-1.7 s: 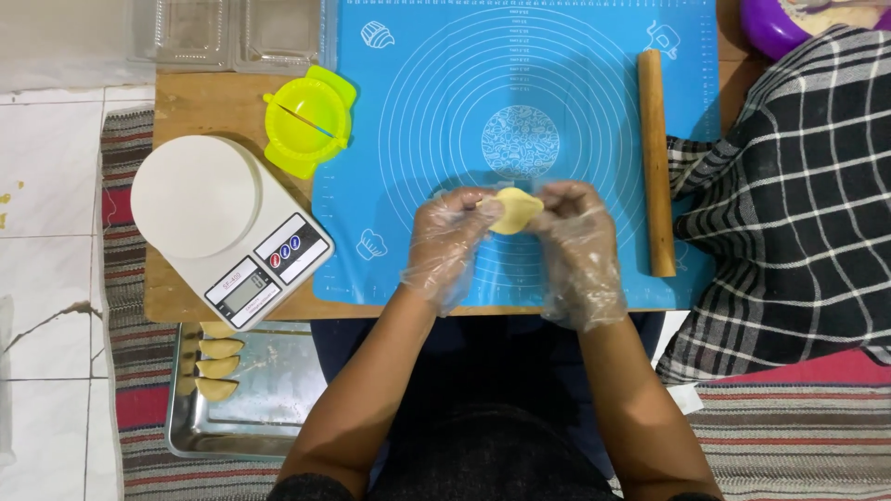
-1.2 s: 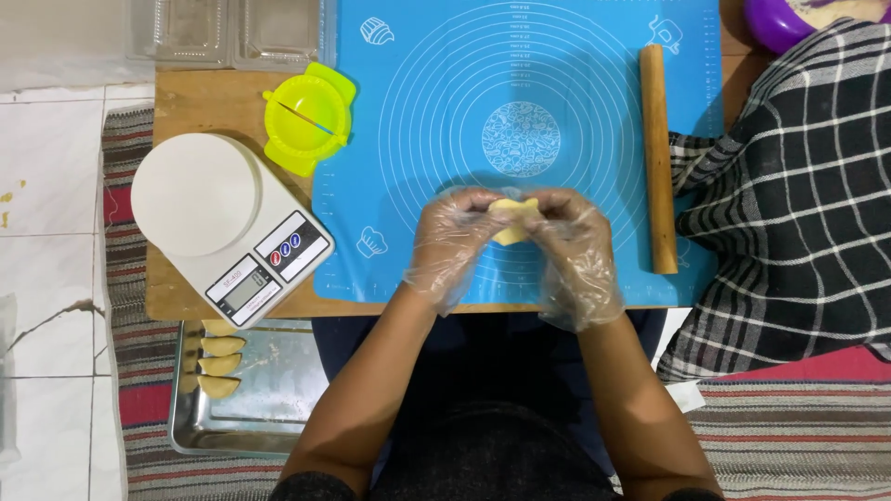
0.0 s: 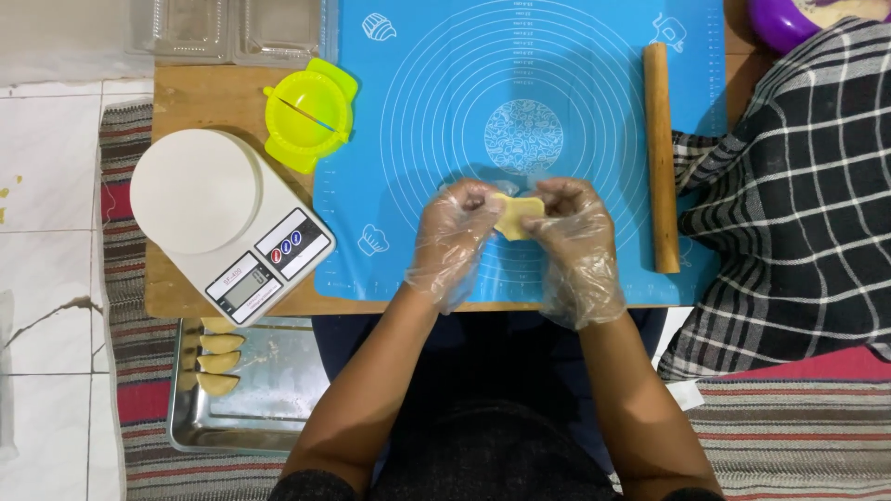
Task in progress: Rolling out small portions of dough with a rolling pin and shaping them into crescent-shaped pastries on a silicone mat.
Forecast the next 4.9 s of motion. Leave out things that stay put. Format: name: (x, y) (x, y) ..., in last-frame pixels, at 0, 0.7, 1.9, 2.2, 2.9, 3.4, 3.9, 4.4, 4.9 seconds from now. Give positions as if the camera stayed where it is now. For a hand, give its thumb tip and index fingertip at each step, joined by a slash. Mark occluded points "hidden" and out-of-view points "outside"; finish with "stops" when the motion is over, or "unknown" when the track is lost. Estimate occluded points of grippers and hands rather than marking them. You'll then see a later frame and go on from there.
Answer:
left hand: (502, 205)/(503, 199) (520, 220)/(509, 182) (510, 207)/(502, 192) (511, 207)/(508, 199) (503, 200)/(500, 192) (509, 205)/(505, 191) (502, 197)/(507, 193) (491, 189)/(499, 186) (504, 197)/(506, 194)
right hand: (516, 222)/(545, 186) (513, 222)/(542, 184) (522, 210)/(538, 188) (528, 200)/(535, 193) (522, 213)/(534, 202) (535, 194)/(536, 182) (522, 208)/(533, 199) (511, 208)/(530, 196) (531, 199)/(535, 196)

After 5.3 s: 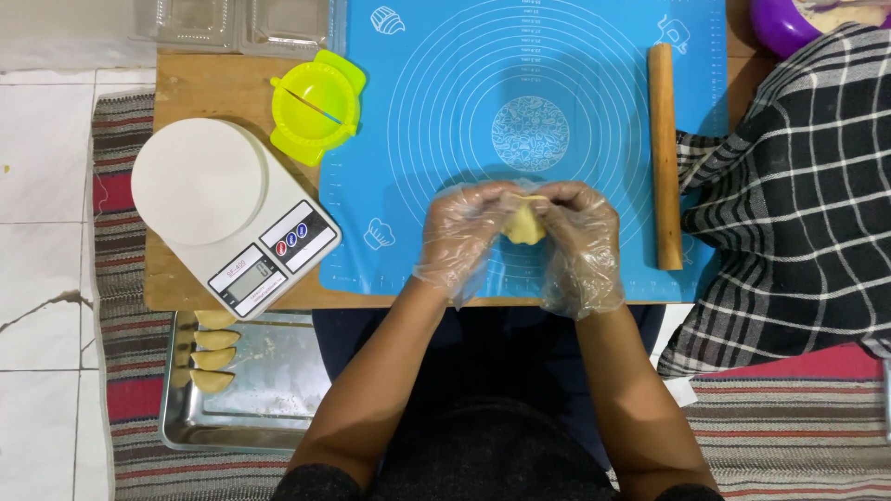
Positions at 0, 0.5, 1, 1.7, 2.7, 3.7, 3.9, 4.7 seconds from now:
flattened round piece of yellow dough: (525, 218) (526, 212) (525, 207) (523, 209) (496, 182) (499, 218) (492, 209) (487, 203)
left hand: (517, 197)/(516, 182) (517, 199)/(510, 178) (506, 199)/(508, 188) (517, 199)/(515, 184) (475, 176)/(478, 157) (488, 213)/(488, 201) (480, 198)/(474, 176) (489, 207)/(469, 179)
right hand: (529, 200)/(537, 195) (533, 201)/(542, 191) (539, 200)/(549, 177) (534, 199)/(547, 186) (515, 203)/(527, 191) (528, 199)/(535, 196) (510, 215)/(526, 190) (490, 216)/(510, 188)

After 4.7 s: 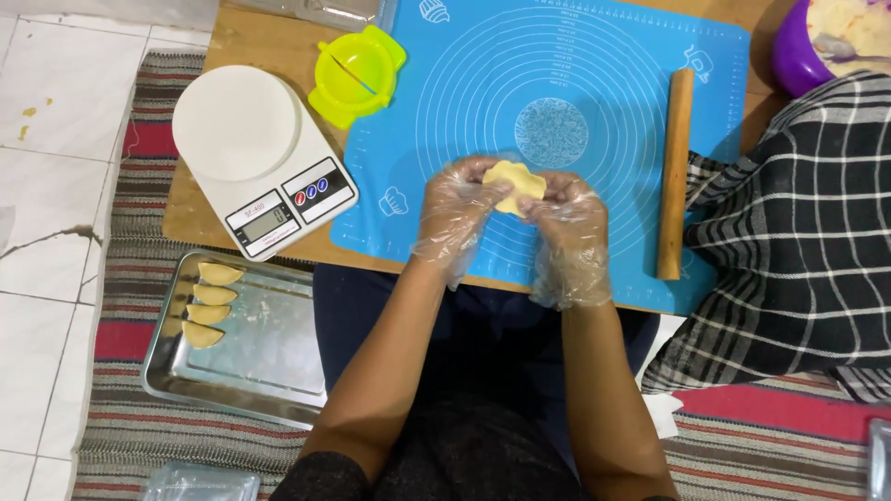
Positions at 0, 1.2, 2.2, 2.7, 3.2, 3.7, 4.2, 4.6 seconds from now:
flattened round piece of yellow dough: (515, 186) (520, 197) (523, 198) (533, 202) (531, 194) (533, 207) (535, 203) (530, 195)
left hand: (517, 187)/(502, 161) (521, 197)/(514, 178) (534, 196)/(526, 177) (532, 189)/(528, 184) (529, 184)/(525, 169) (526, 183)/(521, 178) (525, 179)/(525, 171) (524, 185)/(524, 163)
right hand: (515, 200)/(536, 179) (538, 191)/(542, 185) (529, 205)/(548, 187) (546, 192)/(551, 191) (536, 195)/(554, 180) (545, 193)/(551, 189) (556, 189)/(563, 177) (543, 186)/(555, 176)

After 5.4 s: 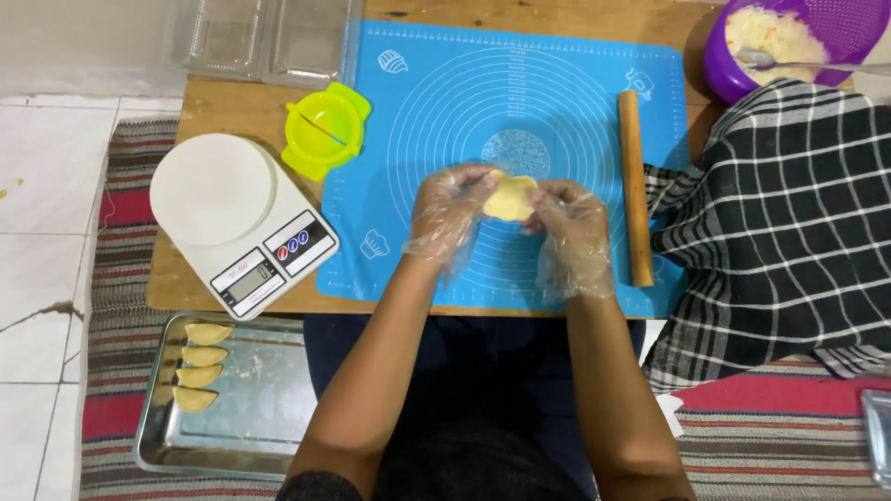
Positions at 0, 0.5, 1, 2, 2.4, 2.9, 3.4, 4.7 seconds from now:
flattened round piece of yellow dough: (510, 198) (536, 158) (533, 160) (524, 163) stops
wooden rolling pin: (635, 188) (635, 188) (641, 179) (551, 154) (554, 146) (555, 154) (558, 188) (550, 140)
left hand: (498, 178)/(493, 169) (508, 146)/(509, 128) (519, 174)/(530, 167) (510, 111)/(496, 82) (508, 95)/(494, 58) (507, 129)/(505, 91) (493, 195)/(494, 154) (505, 86)/(489, 56)
right hand: (530, 188)/(535, 189) (613, 172)/(622, 161) (629, 199)/(644, 172) (559, 112)/(582, 76) (558, 97)/(582, 61) (561, 122)/(588, 88) (556, 176)/(586, 147) (550, 89)/(574, 56)

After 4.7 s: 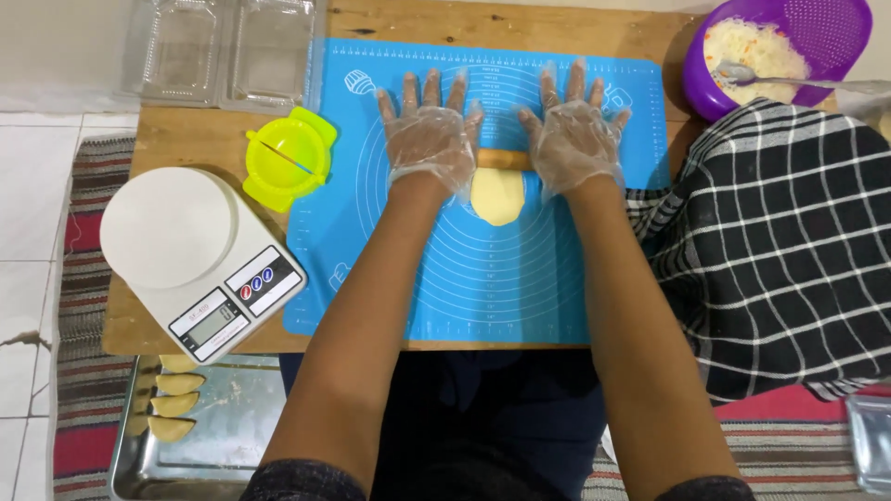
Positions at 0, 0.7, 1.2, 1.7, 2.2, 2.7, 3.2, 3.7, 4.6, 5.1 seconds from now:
wooden rolling pin: (526, 161) (527, 206) (524, 165) (520, 165) (524, 199) (520, 236) (522, 207) (518, 166) (523, 232) (528, 252)
left hand: (475, 107)/(457, 72) (461, 208)/(452, 165) (470, 127)/(450, 97) (469, 134)/(456, 91) (460, 212)/(458, 170) (456, 269)/(452, 225) (464, 215)/(446, 177) (457, 125)/(443, 93) (449, 270)/(454, 218) (458, 260)/(451, 220)
right hand: (524, 110)/(549, 71) (525, 190)/(551, 149) (515, 116)/(539, 81) (514, 118)/(545, 77) (517, 189)/(543, 150) (519, 268)/(548, 211) (515, 202)/(542, 162) (510, 125)/(535, 90) (521, 260)/(545, 205) (538, 265)/(533, 237)

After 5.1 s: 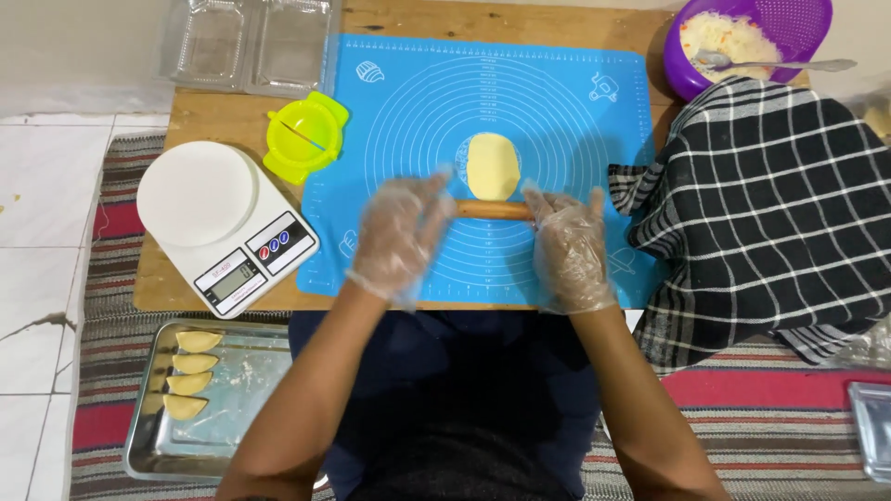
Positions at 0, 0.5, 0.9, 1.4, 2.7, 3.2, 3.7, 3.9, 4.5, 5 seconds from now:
flattened round piece of yellow dough: (491, 167) (491, 175) (498, 176) (548, 146) (483, 168) stops
wooden rolling pin: (518, 210) (613, 207) (646, 185) (593, 169) (524, 171) (510, 165) (500, 145) (499, 149) (505, 171) (515, 199)
left hand: (453, 206)/(447, 174) (495, 144)/(493, 132) (507, 148)/(505, 144) (554, 140)/(547, 139) (420, 122)/(417, 99) (458, 129)/(441, 103) (454, 96)/(440, 66) (454, 109)/(445, 78) (457, 168)/(456, 133) (452, 212)/(461, 180)
right hand: (526, 220)/(522, 198) (583, 230)/(602, 210) (592, 214)/(604, 199) (577, 179)/(565, 164) (510, 174)/(520, 156) (509, 143)/(525, 106) (498, 105)/(518, 73) (497, 116)/(519, 83) (511, 180)/(527, 135) (517, 232)/(536, 179)

